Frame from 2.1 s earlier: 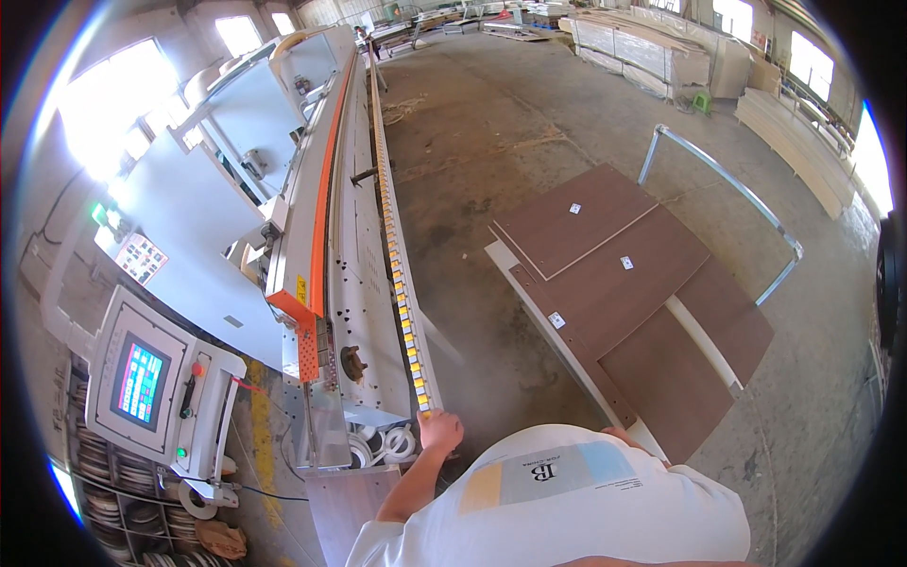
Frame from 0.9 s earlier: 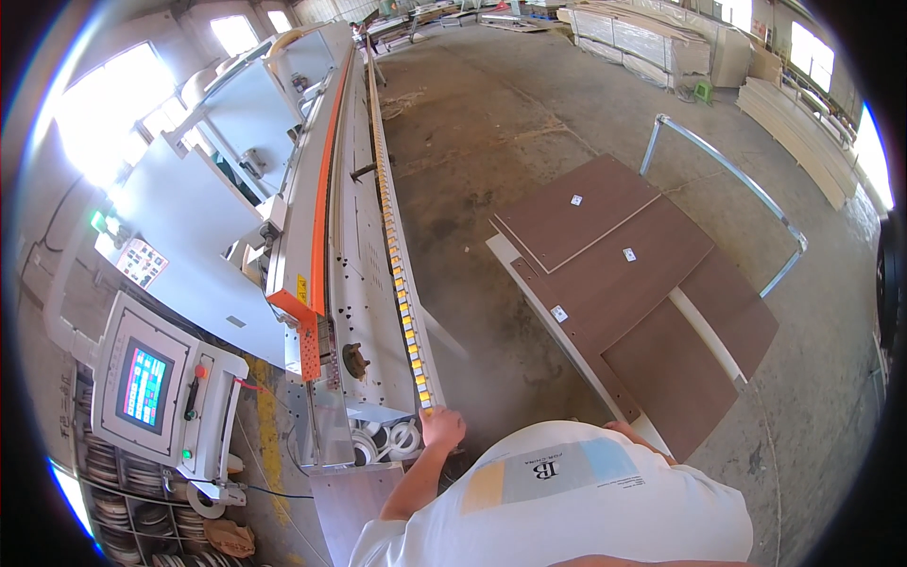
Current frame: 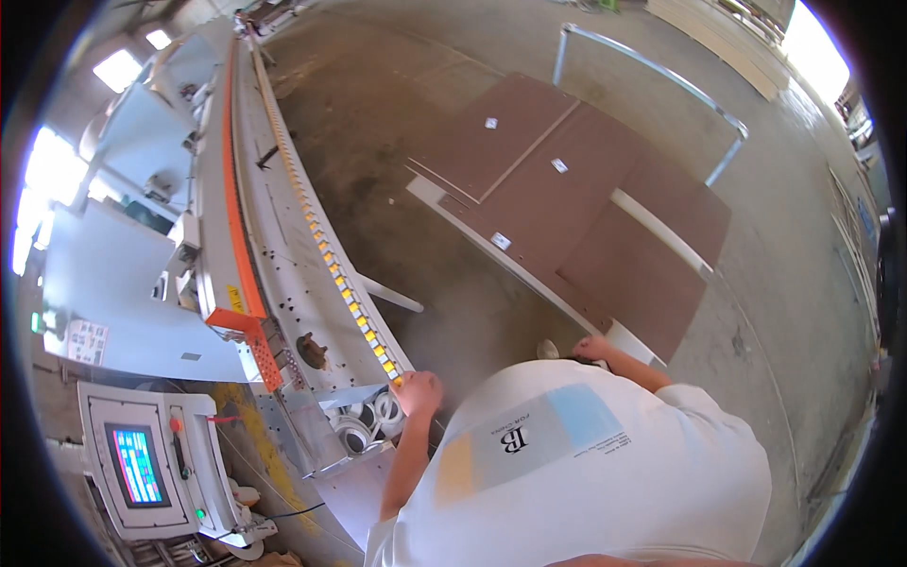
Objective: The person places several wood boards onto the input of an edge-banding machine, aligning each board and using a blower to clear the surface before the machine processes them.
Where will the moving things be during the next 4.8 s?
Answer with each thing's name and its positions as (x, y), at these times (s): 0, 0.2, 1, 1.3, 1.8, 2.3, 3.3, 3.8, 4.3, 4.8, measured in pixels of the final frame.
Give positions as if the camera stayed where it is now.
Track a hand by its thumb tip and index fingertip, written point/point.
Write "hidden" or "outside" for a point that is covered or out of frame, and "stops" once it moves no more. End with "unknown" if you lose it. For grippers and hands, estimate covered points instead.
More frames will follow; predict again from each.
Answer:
brown wood board: (492, 136) (492, 136) (492, 136) (494, 137) (492, 133) (488, 132) (497, 144) (463, 212) (444, 266) (458, 307)
left hand: (434, 381)/(431, 380) (435, 374)/(433, 373) (464, 228)/(465, 232) (463, 196)/(429, 202) (458, 201)/(440, 201) (458, 200)/(434, 204) (487, 227)/(482, 235) (393, 302)/(400, 309) (360, 376)/(380, 384) (298, 395)/(292, 392)
right hand: (572, 354)/(574, 354) (580, 353)/(583, 356) (549, 240)/(557, 245) (542, 245)/(555, 241) (541, 246)/(555, 241) (542, 250)/(555, 244) (542, 249)/(554, 248) (579, 206)/(565, 220) (571, 225)/(557, 233) (586, 266)/(581, 272)

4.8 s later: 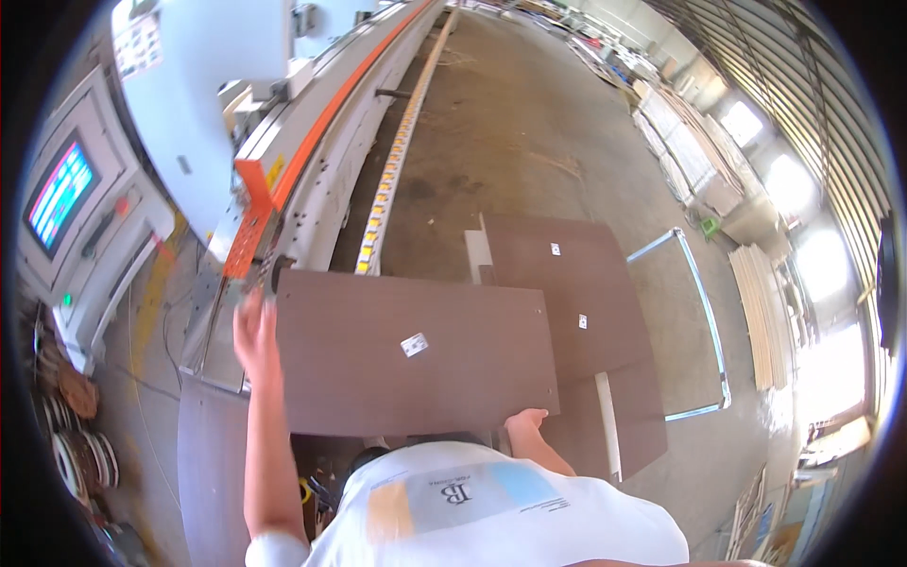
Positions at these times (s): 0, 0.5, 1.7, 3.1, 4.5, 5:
brown wood board: (418, 353) (421, 351) (347, 321) (429, 82) stops
brown wood board: (592, 326) (592, 326) (592, 326) (592, 326) (625, 360) (656, 357)
left hand: (266, 315)/(261, 305) (357, 202)/(356, 222) (298, 360)/(285, 339) (418, 443)/(417, 440) (438, 432)/(438, 432) (539, 382)/(537, 386)
right hand: (543, 410)/(532, 410) (539, 406)/(523, 407) (468, 397)/(459, 402) (556, 402)/(551, 406) (654, 359)/(658, 369) (640, 386)/(653, 384)

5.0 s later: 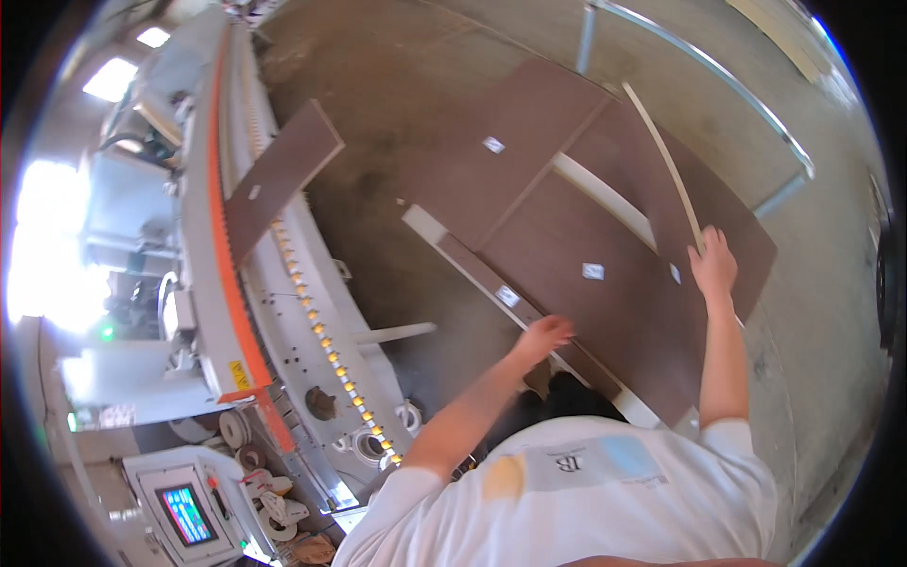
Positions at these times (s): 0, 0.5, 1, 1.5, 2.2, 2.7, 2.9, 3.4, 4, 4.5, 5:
brown wood board: (683, 220) (650, 283) (564, 298) (438, 404) (409, 416) (413, 422) (405, 434) (415, 439) (420, 469) (420, 466) (411, 458)
metal air blow gun with hose: outside outside outside outside outside (277, 557) (331, 536) (430, 484) (457, 557) outside outside
left hand: (568, 328)/(572, 326) (628, 283)/(622, 286) (548, 333)/(542, 329) (453, 435)/(458, 422) (297, 551)/(289, 559) (290, 543)/(283, 545) (348, 526)/(345, 530) (455, 470)/(455, 472) (472, 546)/(469, 546) outside (449, 551)/(450, 553)
right hand: (693, 247)/(707, 235) (657, 357)/(670, 345) (687, 403)/(675, 402) (628, 300)/(625, 306) (563, 334)/(566, 335) (562, 352)/(572, 346) (559, 360)/(567, 351) (583, 338)/(576, 354) (568, 364)/(566, 361) (568, 359)/(568, 361) (566, 355)/(570, 349)

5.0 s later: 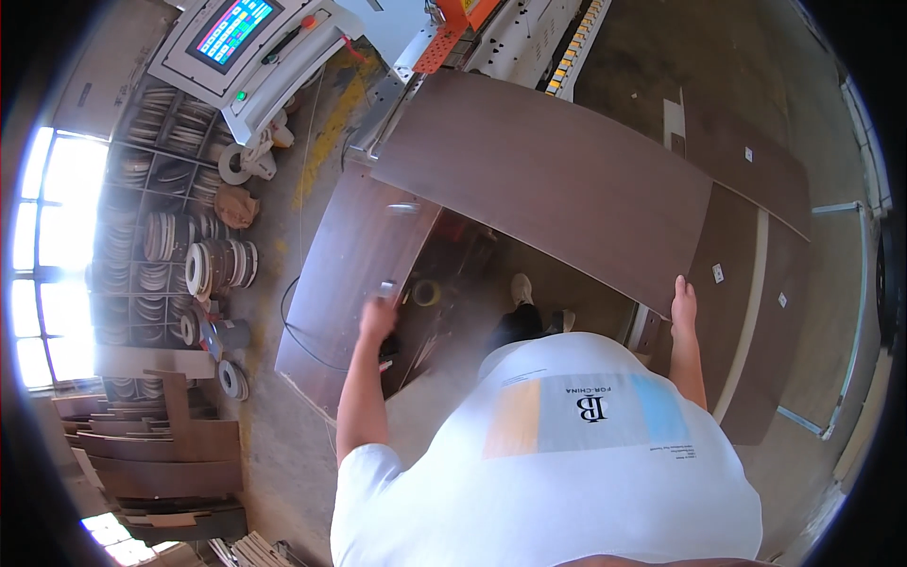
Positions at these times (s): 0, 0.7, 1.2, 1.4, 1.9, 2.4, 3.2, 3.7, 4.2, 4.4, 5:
brown wood board: (550, 177) (548, 176) (534, 157) (535, 144) (575, 99) outside stops
metal air blow gun with hose: (388, 283) (472, 291) (439, 203) (444, 186) (471, 117) (587, 186) (608, 264) (490, 147) (255, 120) (256, 136) hidden
left hand: (401, 298)/(394, 302) (473, 305)/(465, 307) (456, 206)/(457, 198) (461, 189)/(462, 183) (490, 127)/(489, 126) (582, 200)/(560, 196) (591, 265)/(581, 257) (482, 158)/(467, 151) (269, 116)/(264, 117) (269, 126)/(266, 136) (549, 113)/(551, 112)
right hand: (681, 276)/(675, 281) (681, 283)/(669, 291) (655, 266)/(661, 272) (658, 251)/(669, 258) (670, 187)/(680, 203) (645, 337)/(638, 347) (595, 363)/(591, 366) (605, 330)/(608, 329) (631, 292)/(631, 296) (630, 301)/(632, 305) (665, 284)/(659, 287)

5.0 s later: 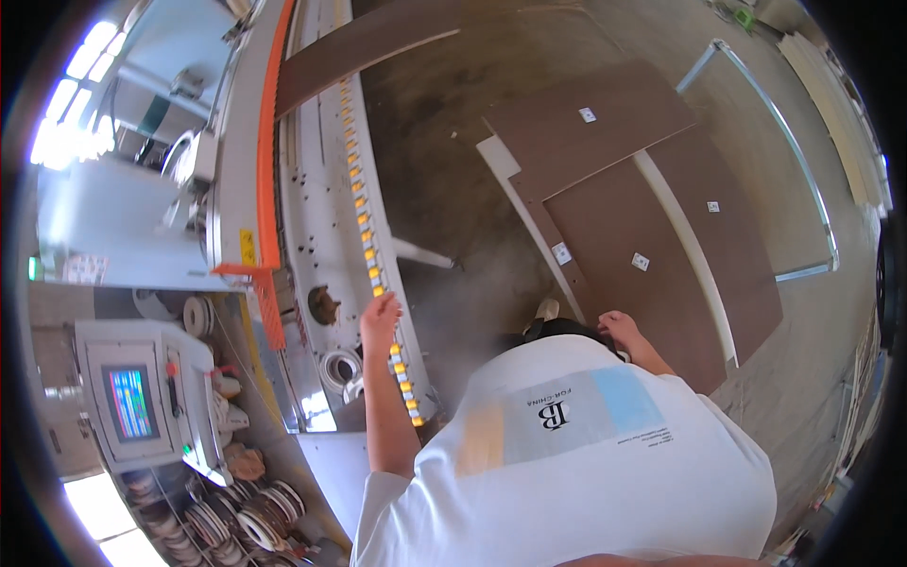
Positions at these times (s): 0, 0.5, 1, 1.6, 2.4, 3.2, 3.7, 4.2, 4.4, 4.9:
brown wood board: (587, 123) (587, 123) (587, 128) (592, 95) (623, 152) (564, 198) (484, 265) (459, 321) (462, 307) (464, 305)
left hand: (392, 302)/(393, 295) (489, 182)/(487, 178) (488, 140)/(482, 126) (483, 101)/(479, 91) (531, 181)/(538, 171) (539, 227)/(538, 223) (484, 349)/(480, 332) (447, 422)/(462, 420) (354, 450)/(363, 448) (226, 447)/(214, 453)
right hand: (601, 318)/(598, 321) (608, 351)/(605, 354) (581, 344)/(578, 350) (589, 299)/(587, 308) (663, 151)/(657, 164) (703, 240)/(693, 237) (665, 243)/(662, 262) (637, 295)/(634, 304) (624, 316)/(630, 318) (621, 315)/(626, 314)

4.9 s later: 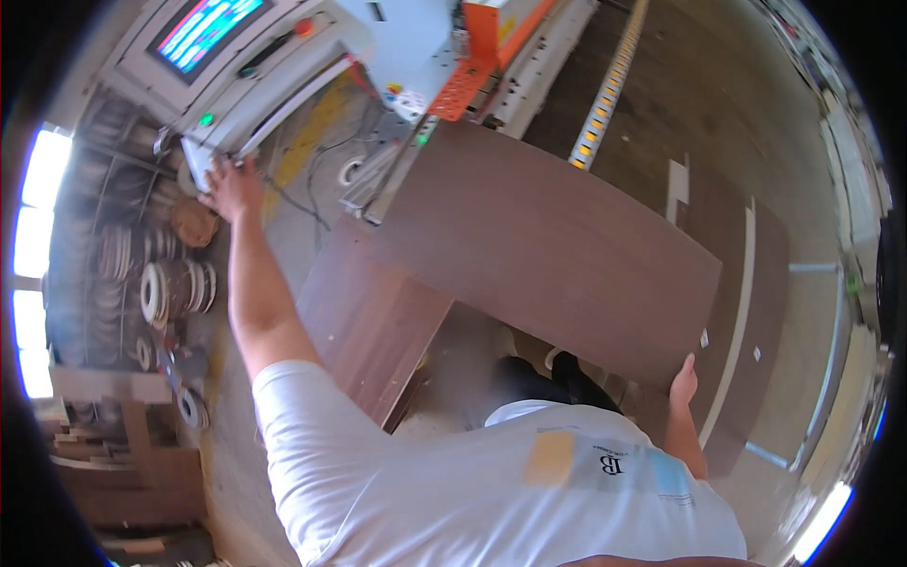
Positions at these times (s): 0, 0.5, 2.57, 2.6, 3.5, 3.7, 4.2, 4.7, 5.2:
brown wood board: (553, 252) (560, 257) (583, 275) (583, 275) (590, 271) (585, 251) (615, 180) (700, 187) (700, 187)
metal air blow gun with hose: (227, 159) (366, 251) (349, 369) (352, 363) (456, 297) (462, 290) (497, 207) (617, 315) (659, 422)
left hand: (249, 159)/(225, 157) (365, 259)/(347, 271) (357, 366)/(366, 382) (359, 358)/(368, 373) (474, 298)/(473, 289) (479, 289)/(477, 279) (510, 211)/(510, 204) (609, 317)/(585, 306) (647, 425)/(634, 407)
right hand: (691, 354)/(683, 361) (694, 352)/(682, 355) (679, 355)/(667, 358) (680, 356)/(667, 359) (654, 357)/(653, 361) (656, 348)/(658, 352) (683, 282)/(682, 288) (646, 368)/(642, 369) (589, 458)/(578, 464)

